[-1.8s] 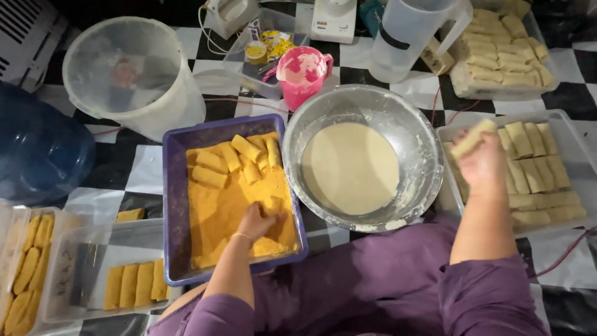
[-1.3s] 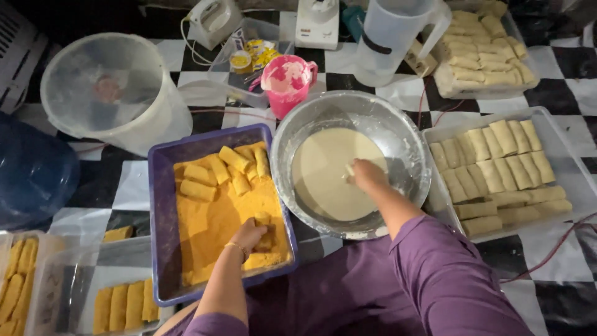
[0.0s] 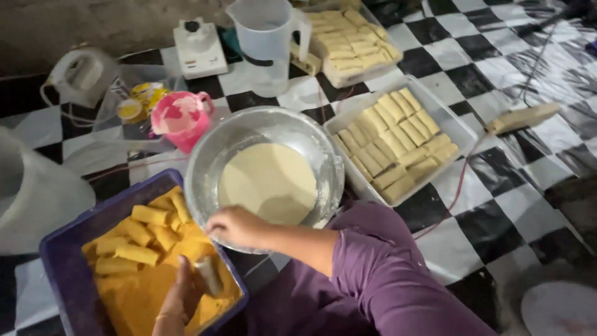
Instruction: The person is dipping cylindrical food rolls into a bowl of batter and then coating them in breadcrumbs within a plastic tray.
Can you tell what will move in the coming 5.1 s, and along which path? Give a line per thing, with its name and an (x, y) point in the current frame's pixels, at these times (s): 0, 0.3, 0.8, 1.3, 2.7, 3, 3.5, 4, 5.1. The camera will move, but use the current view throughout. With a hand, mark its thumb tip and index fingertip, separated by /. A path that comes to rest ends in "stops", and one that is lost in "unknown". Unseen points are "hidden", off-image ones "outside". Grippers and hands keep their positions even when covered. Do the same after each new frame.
cylindrical food roll: (209, 274) (184, 270) (196, 266) (209, 257) (141, 239) stops
cylindrical food roll: hidden hidden (374, 147) (286, 153) (211, 265) (192, 266) (201, 262) (212, 261) (168, 212)
cylindrical food roll: hidden hidden hidden hidden hidden hidden hidden (287, 166) (260, 162)
left hand: (184, 263)/(207, 262) (196, 267)/(187, 271) (184, 261)/(190, 261) (206, 280)/(199, 254) (177, 255)/(206, 265) (207, 269)/(194, 262) (182, 253)/(185, 255) (209, 281)/(200, 256) (204, 300)/(191, 290)
right hand: (216, 230)/(211, 231) (330, 126)/(331, 123) (368, 147)/(382, 150) (285, 154)/(288, 147) (215, 232)/(206, 232) (307, 130)/(304, 122) (367, 150)/(369, 154) (286, 165)/(287, 157) (261, 173)/(262, 161)

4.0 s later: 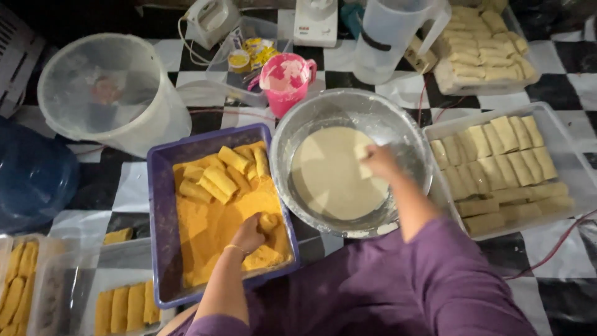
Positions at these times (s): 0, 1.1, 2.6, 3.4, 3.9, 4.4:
cylindrical food roll: (269, 222) (248, 166) stops
cylindrical food roll: (364, 161) (344, 147) (255, 213) (217, 182) (218, 154) (218, 154)
cylindrical food roll: hidden hidden (505, 152) (331, 178) (346, 169) (261, 234)
left hand: (264, 239)/(262, 214) (253, 252)/(245, 239) (245, 204)/(256, 204) (221, 194)/(210, 186) (266, 231)/(249, 222) (248, 206)/(269, 220)
right hand: (366, 159)/(369, 151) (343, 160)/(347, 148) (494, 150)/(507, 157) (330, 173)/(327, 170) (332, 157)/(331, 163) (280, 201)/(275, 199)

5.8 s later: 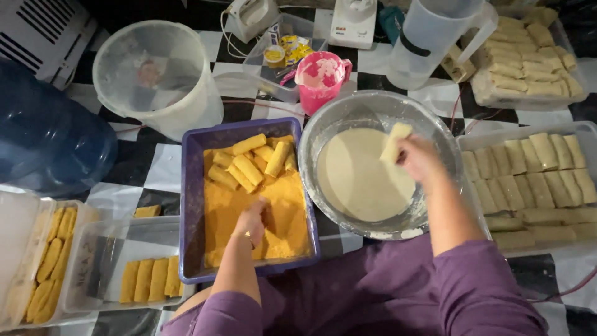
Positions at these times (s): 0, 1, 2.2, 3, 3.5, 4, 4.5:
cylindrical food roll: (267, 216) hidden (260, 162) stops
cylindrical food roll: (396, 143) (366, 174) (276, 216) (287, 221) (261, 176) (269, 134) (269, 134)
cylindrical food roll: hidden hidden hidden (525, 159) (373, 177) (379, 162) (304, 211)
left hand: (254, 200)/(260, 206) (284, 241)/(278, 225) (287, 222)/(286, 216) (299, 228)/(287, 223) (269, 191)/(262, 183) (295, 224)/(289, 209) (278, 214)/(286, 218)
right hand: (397, 141)/(401, 143) (357, 159)/(357, 169) (381, 154)/(375, 148) (534, 151)/(542, 150) (374, 183)/(376, 179) (375, 163)/(379, 146) (323, 203)/(317, 195)

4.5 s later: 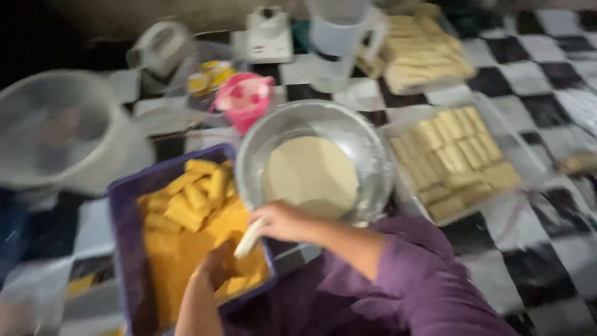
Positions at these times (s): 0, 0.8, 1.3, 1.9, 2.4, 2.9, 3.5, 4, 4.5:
cylindrical food roll: (249, 238) (240, 246) (246, 233) (223, 249) (184, 256) stops
cylindrical food roll: hidden hidden (409, 119) (302, 181) (297, 164) (240, 258) (235, 242) (243, 244) (170, 231)
cylindrical food roll: hidden hidden hidden hidden hidden hidden hidden (423, 132) (316, 174)
left hand: (228, 246)/(238, 248) (218, 232)/(224, 238) (241, 251)/(240, 234) (197, 226)/(214, 244) (233, 238)/(228, 232) (219, 230)/(226, 243) (220, 228)/(225, 230) (249, 253)/(243, 253) (193, 239)/(170, 240)
right hand: (262, 226)/(254, 220) (422, 169)/(432, 165) (406, 120)/(406, 120) (300, 177)/(298, 175) (293, 176)/(292, 142) (243, 238)/(240, 240) (415, 165)/(420, 164) (429, 126)/(426, 125) (317, 180)/(319, 170)

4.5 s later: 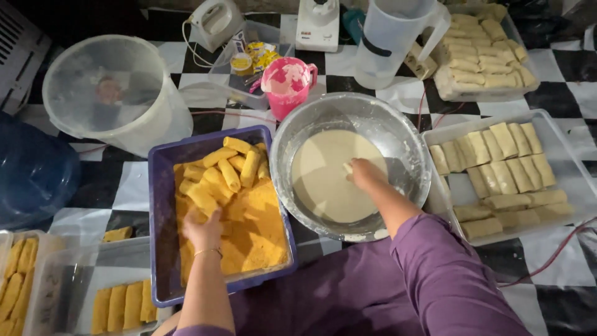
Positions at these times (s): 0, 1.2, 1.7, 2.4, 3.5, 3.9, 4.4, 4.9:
cylindrical food roll: (202, 199) (192, 205) stops
cylindrical food roll: (349, 170) (269, 231) (265, 222) (276, 221) (212, 207) stops
cylindrical food roll: hidden hidden hidden (466, 172) (345, 163) (345, 157) (354, 159) (308, 182)
left hand: (222, 211)/(201, 208) (248, 216)/(268, 220) (256, 204)/(251, 207) (273, 235)/(275, 214) (280, 232)/(266, 210) (278, 235)/(266, 226) (279, 236)/(265, 228) (271, 238)/(270, 234)
right hand: (349, 177)/(353, 167) (291, 195)/(289, 194) (449, 176)/(452, 180) (467, 158)/(470, 167) (342, 152)/(336, 154) (338, 163)/(338, 151) (342, 159)/(343, 155) (314, 198)/(308, 174)

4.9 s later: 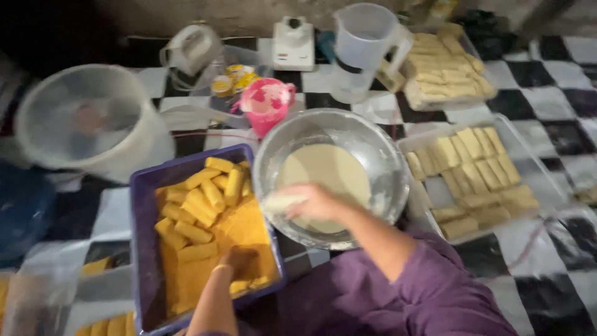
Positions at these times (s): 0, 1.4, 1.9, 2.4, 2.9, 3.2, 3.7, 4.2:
cylindrical food roll: (283, 201) (247, 237) (183, 220) (167, 194) stops
cylindrical food roll: hidden (432, 143) (325, 181) (320, 167) (255, 249) (240, 233) (246, 228) (243, 228)
left hand: (252, 260)/(250, 256) (241, 250)/(241, 228) (205, 228)/(184, 229) (257, 241)/(246, 227) (234, 228)/(249, 238) (241, 238)/(233, 239) (239, 228)/(245, 224) (241, 244)/(242, 228)
right hand: (290, 215)/(281, 192) (437, 141)/(436, 135) (325, 187)/(325, 179) (309, 166)/(310, 165) (265, 218)/(261, 218) (369, 130)/(368, 125) (402, 161)/(414, 160) (422, 141)/(428, 135)

